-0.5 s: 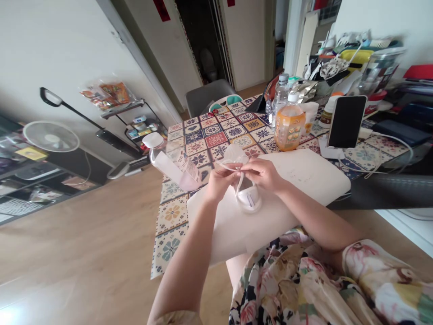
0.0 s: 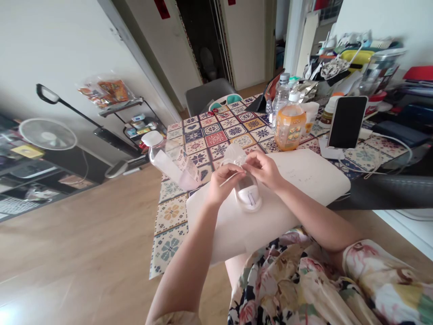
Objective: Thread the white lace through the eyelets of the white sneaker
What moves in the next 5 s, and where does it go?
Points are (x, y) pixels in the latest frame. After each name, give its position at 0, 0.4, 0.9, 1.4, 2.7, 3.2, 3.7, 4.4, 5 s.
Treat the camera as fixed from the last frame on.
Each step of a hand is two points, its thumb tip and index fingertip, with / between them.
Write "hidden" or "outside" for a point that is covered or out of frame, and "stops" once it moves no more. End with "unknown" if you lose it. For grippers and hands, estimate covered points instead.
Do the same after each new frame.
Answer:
white shoelace: (238, 172) (237, 169) (240, 162) (239, 168) (235, 174) (234, 173) stops
left hand: (246, 174)/(243, 172) (237, 166)/(234, 169) (218, 155)/(217, 164) (209, 153)/(205, 163) (232, 185)/(227, 193) (224, 182)/(224, 183) (233, 175)/(229, 175) (236, 174)/(228, 173) (233, 174)/(230, 171)
right hand: (242, 167)/(245, 166) (242, 172)/(243, 168) (255, 154)/(255, 156) (276, 140)/(280, 150) (244, 171)/(254, 180) (251, 170)/(250, 173) (228, 171)/(233, 168) (233, 168)/(233, 166) (234, 174)/(234, 176)

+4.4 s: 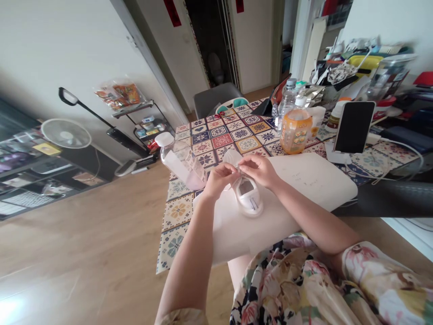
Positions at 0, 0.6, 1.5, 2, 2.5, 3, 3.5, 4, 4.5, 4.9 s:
white shoelace: (237, 174) (238, 176) (238, 179) (239, 177) (243, 182) (237, 178) (239, 173) stops
left hand: (242, 175)/(234, 174) (239, 175)/(236, 172) (238, 170)/(230, 165) (237, 173)/(229, 168) (242, 183)/(239, 180) (245, 180)/(239, 183) (214, 171)/(217, 178) (242, 176)/(239, 167) (244, 173)/(241, 166) (244, 173)/(243, 175)
right hand: (239, 169)/(239, 167) (240, 175)/(239, 177) (241, 189)/(246, 188) (240, 183)/(245, 177) (273, 183)/(272, 189) (245, 180)/(248, 181) (280, 147)/(273, 156) (248, 160)/(250, 164) (243, 175)/(239, 175) (242, 167)/(246, 167)

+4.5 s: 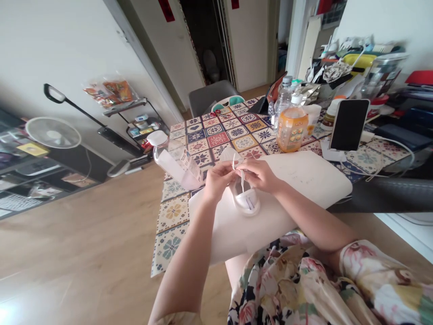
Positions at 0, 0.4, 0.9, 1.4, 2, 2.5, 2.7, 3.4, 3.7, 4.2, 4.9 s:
white shoelace: (239, 172) (236, 171) (233, 170) (238, 163) (237, 172) (237, 173) (237, 174) (235, 176) (234, 176) (237, 172) (234, 172)
left hand: (240, 172)/(237, 165) (241, 172)/(239, 174) (235, 165)/(228, 169) (210, 155)/(209, 163) (222, 178)/(221, 180) (227, 183)/(223, 191) (226, 182)/(224, 189) (226, 177)/(227, 179) (230, 175)/(231, 177) (236, 175)/(234, 172) (239, 172)/(232, 170)
right hand: (239, 174)/(235, 174) (238, 166)/(242, 166) (237, 173)/(236, 166) (255, 153)/(254, 155) (261, 151)/(268, 155) (243, 172)/(252, 177) (243, 175)/(252, 180) (249, 186)/(252, 180) (253, 185)/(250, 179) (247, 164)/(244, 167) (234, 171)/(237, 170)

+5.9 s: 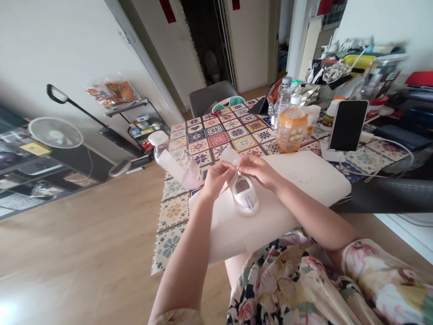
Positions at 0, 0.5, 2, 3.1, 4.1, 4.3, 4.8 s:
white shoelace: (235, 174) (234, 178) (244, 173) (237, 168) (237, 172) (240, 172) (237, 174)
left hand: (237, 168)/(233, 170) (235, 170)/(228, 166) (239, 182)/(236, 178) (215, 170)/(216, 179) (241, 175)/(236, 175) (243, 180)/(240, 178) (238, 171)/(235, 172)
right hand: (239, 170)/(240, 166) (235, 178)/(239, 180) (246, 183)/(244, 175) (255, 161)/(255, 169) (241, 174)/(241, 177) (242, 167)/(246, 173) (241, 177)/(240, 174)

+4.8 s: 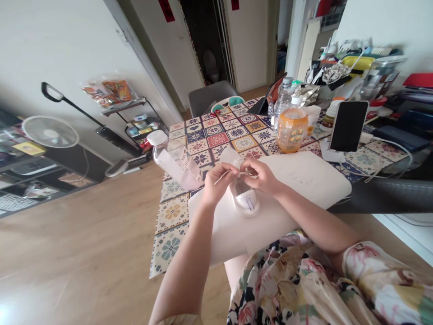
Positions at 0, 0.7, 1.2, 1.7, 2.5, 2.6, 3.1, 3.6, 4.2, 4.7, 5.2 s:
white shoelace: (237, 174) (238, 164) (236, 171) (237, 174) (237, 179) (237, 179) (236, 176) (238, 178) stops
left hand: (238, 171)/(236, 172) (206, 152)/(205, 164) (226, 172)/(221, 179) (231, 184)/(226, 189) (233, 180)/(233, 183) (234, 181)/(235, 183) (240, 180)/(236, 167) (243, 180)/(237, 178) (241, 179)/(236, 175) stops
right hand: (241, 177)/(241, 175) (264, 146)/(261, 154) (274, 140)/(272, 164) (244, 173)/(254, 177) (247, 175)/(245, 178) (244, 174)/(242, 177) (238, 178)/(240, 174) (240, 172)/(242, 173) (240, 180)/(240, 178) (241, 176)/(243, 172) (239, 178)/(242, 179)

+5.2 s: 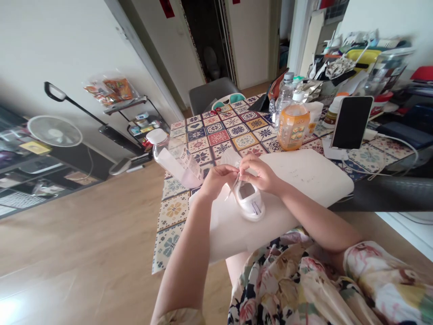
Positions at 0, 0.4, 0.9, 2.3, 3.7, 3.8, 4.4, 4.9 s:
left hand: (239, 175)/(237, 173) (239, 173)/(231, 167) (233, 166)/(230, 167) (243, 184)/(240, 183) (244, 175)/(237, 174) (244, 177)/(238, 176) (240, 174)/(236, 172) (240, 173)/(234, 173)
right hand: (238, 177)/(242, 178) (240, 186)/(245, 187) (242, 181)/(243, 179) (247, 176)/(248, 177) (242, 178)/(240, 177) (243, 174)/(244, 179) (243, 176)/(243, 177) (243, 173)/(242, 175)

